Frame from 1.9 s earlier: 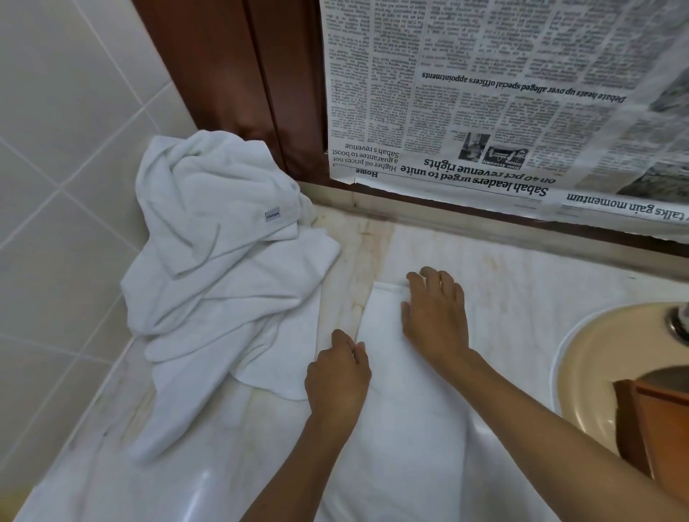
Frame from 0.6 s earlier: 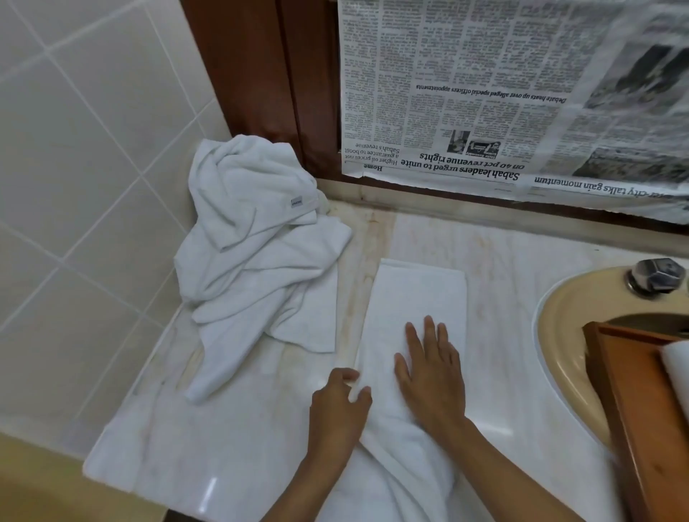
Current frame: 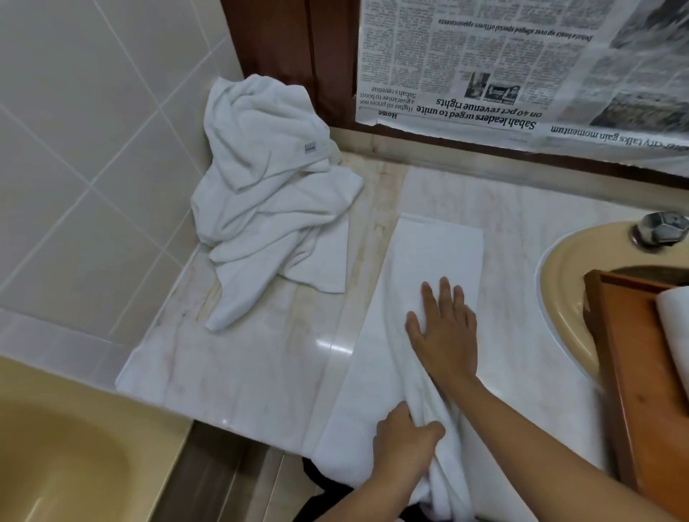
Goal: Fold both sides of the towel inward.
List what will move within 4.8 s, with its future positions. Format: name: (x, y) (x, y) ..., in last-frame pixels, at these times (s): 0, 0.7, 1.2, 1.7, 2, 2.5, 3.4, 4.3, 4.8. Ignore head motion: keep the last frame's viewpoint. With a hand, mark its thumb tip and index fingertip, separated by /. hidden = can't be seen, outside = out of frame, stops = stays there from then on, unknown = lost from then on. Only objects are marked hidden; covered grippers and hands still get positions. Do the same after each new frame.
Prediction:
white towel: (409, 387) (408, 394) (406, 390) (406, 386) (412, 379) (410, 369) (414, 353) (410, 345) (413, 347)
left hand: (439, 425)/(434, 418) (351, 465)/(357, 453) (352, 366)/(347, 374) (353, 374)/(345, 374) (405, 375)/(399, 339) (379, 361)/(372, 329) (372, 407)/(350, 365) (372, 398)/(347, 370) (361, 401)/(353, 392)
right hand: (414, 315)/(430, 284) (415, 316)/(430, 287) (414, 316)/(430, 287) (413, 312)/(432, 285) (419, 309)/(432, 284) (417, 287)/(425, 261) (402, 319)/(410, 288) (405, 368)/(420, 328) (408, 368)/(420, 328)

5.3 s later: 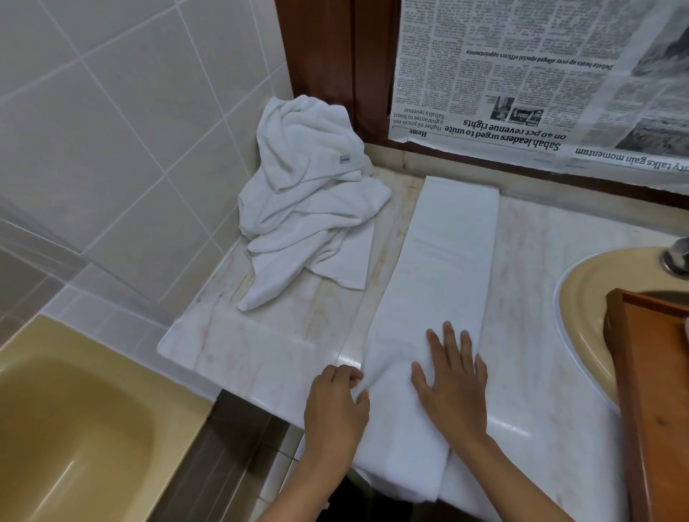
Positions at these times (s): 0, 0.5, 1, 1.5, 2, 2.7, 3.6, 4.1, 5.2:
white towel: (423, 344) (423, 341) (424, 340) (423, 335) (426, 333) (437, 314) (438, 313) stops
left hand: (367, 383)/(359, 367) (365, 385)/(350, 387) (364, 398)/(352, 413) (360, 423)/(361, 389) (372, 378)/(371, 355) (389, 356)/(388, 322) (378, 406)/(384, 323) (387, 376)/(391, 302) (375, 409)/(365, 369)
right hand: (417, 363)/(432, 330) (419, 363)/(433, 331) (420, 363)/(432, 334) (365, 380)/(373, 351) (415, 327)/(430, 297) (410, 341)/(422, 307) (407, 369)/(419, 333) (442, 316)/(467, 296) (435, 384)/(433, 365)

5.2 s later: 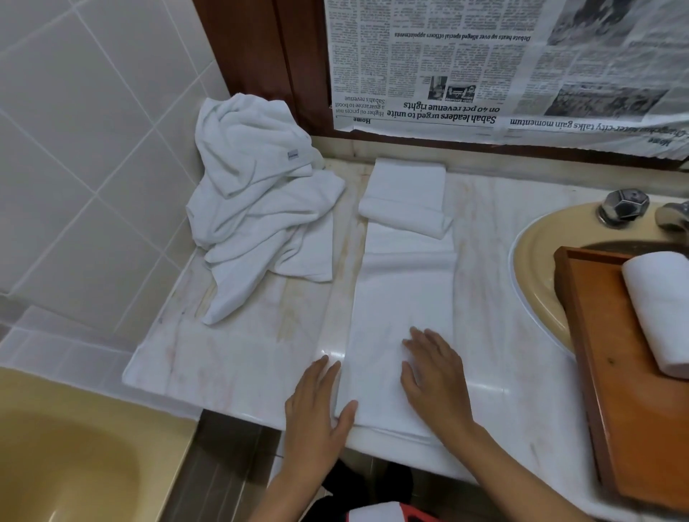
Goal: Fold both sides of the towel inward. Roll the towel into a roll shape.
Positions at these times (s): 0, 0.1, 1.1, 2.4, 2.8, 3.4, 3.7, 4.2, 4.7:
left hand: (354, 399)/(340, 361) (361, 410)/(355, 374) (386, 433)/(394, 393) (342, 409)/(342, 404) (345, 412)/(344, 399) (351, 370)/(340, 359) (341, 393)/(357, 384) (356, 371)/(356, 363) (338, 396)/(352, 386)
right hand: (409, 364)/(406, 346) (418, 393)/(410, 381) (440, 423)/(432, 421) (437, 453)/(429, 432) (439, 432)/(430, 422) (435, 405)/(434, 400) (441, 424)/(433, 409) (437, 397)/(434, 391) (433, 421)/(421, 410)

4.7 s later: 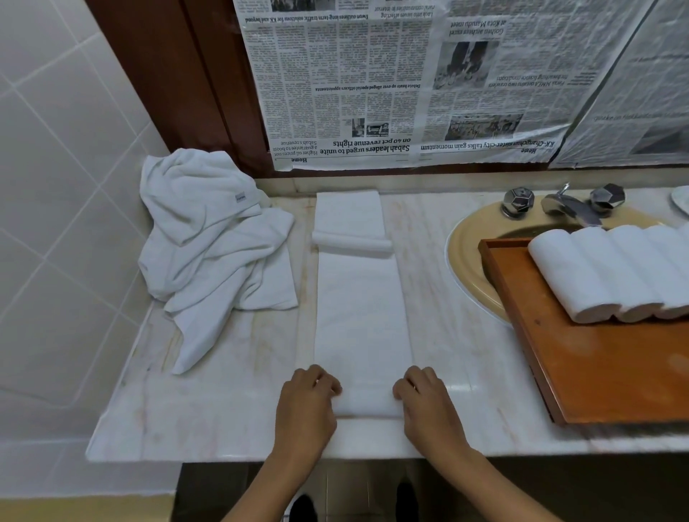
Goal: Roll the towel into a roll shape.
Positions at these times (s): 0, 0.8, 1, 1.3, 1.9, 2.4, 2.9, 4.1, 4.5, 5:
white towel: (361, 310) (358, 311) (358, 310) (358, 311) (355, 313) (355, 316) (353, 312) (353, 323) (352, 333) (351, 329)
left hand: (325, 411)/(336, 397) (333, 386)/(331, 372) (330, 384)/(328, 372) (327, 403)/(336, 394) (330, 379)/(330, 364) (327, 405)/(337, 393) (328, 406)/(335, 374) (335, 404)/(342, 368) (341, 364)/(345, 345) (342, 407)/(340, 367)
right hand: (414, 411)/(401, 402) (400, 400)/(401, 390) (399, 388)/(407, 380) (402, 413)/(393, 396) (395, 392)/(390, 383) (389, 412)/(381, 396) (382, 383)/(375, 363) (372, 375)/(369, 353) (374, 365)/(374, 351) (386, 410)/(376, 369)

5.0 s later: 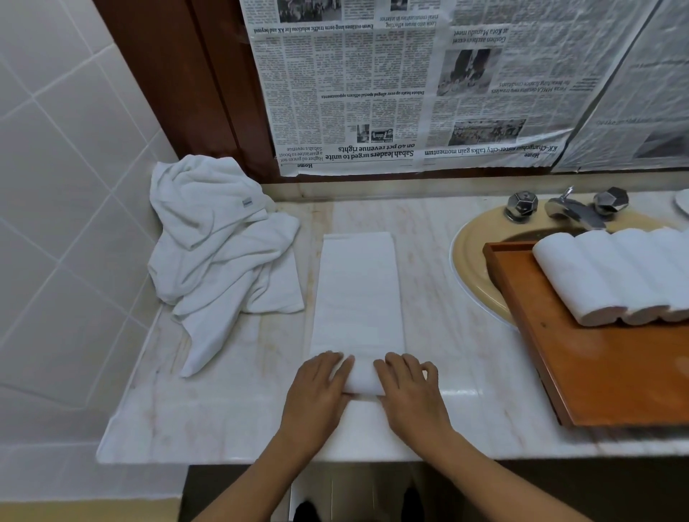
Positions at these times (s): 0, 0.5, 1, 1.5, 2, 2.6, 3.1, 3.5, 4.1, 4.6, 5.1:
white towel: (357, 332) (357, 350) (357, 345) (355, 337) (357, 362) (357, 353) (357, 373) (356, 378) (359, 363) (355, 369) (355, 354)
left hand: (349, 410)/(346, 370) (346, 381)/(350, 359) (342, 393)/(346, 377) (345, 402)/(340, 361) (348, 369)/(346, 357) (347, 400)/(346, 357) (350, 374)/(357, 366) (348, 379)/(348, 368) (351, 359)/(348, 348) (351, 327)/(343, 333) (344, 313)/(342, 327)
right hand: (393, 413)/(383, 372) (378, 378)/(371, 364) (386, 398)/(376, 380) (378, 398)/(375, 364) (362, 381)/(361, 374) (370, 398)/(368, 365) (359, 378)/(359, 362) (359, 376)/(366, 361) (351, 382)/(367, 352) (352, 386)/(358, 338) (354, 375)/(367, 344)

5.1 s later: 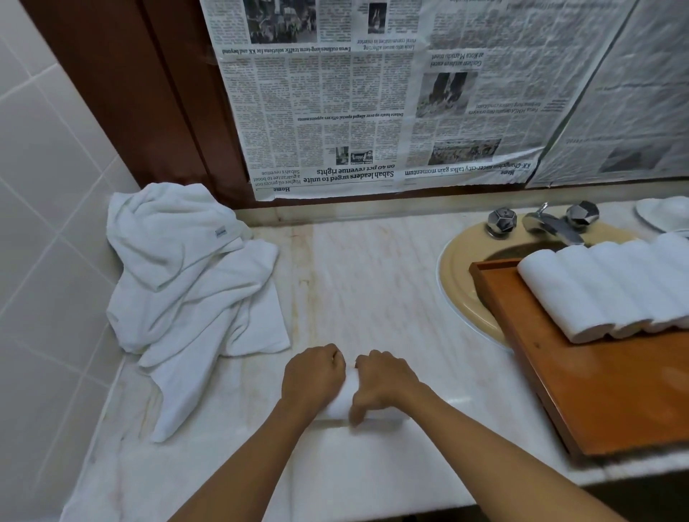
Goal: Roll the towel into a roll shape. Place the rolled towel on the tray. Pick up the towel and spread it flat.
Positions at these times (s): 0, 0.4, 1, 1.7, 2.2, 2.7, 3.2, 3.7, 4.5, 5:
white towel: (350, 394) (369, 398) (524, 312) (525, 298) stops
white towel with small label: (170, 235) (170, 235) (170, 235) (170, 235) (170, 235) (170, 235) (175, 234) (218, 253) (245, 313) (294, 358)
left hand: (335, 350)/(334, 364) (364, 354)/(369, 361) (411, 347)/(402, 324) (407, 356)/(402, 335) (332, 405)/(337, 379) (165, 327)/(134, 309) (155, 268)/(145, 258) (216, 242)/(222, 247) (213, 178)/(222, 183) (223, 267)/(225, 284)
right hand: (352, 420)/(361, 382) (369, 429)/(387, 383) (510, 313)/(550, 297) (514, 311)/(526, 288) (383, 362)/(389, 340) (359, 351)/(366, 326) (365, 352)/(366, 323) (343, 300)/(344, 281) (334, 306)/(316, 292) (400, 363)/(391, 366)

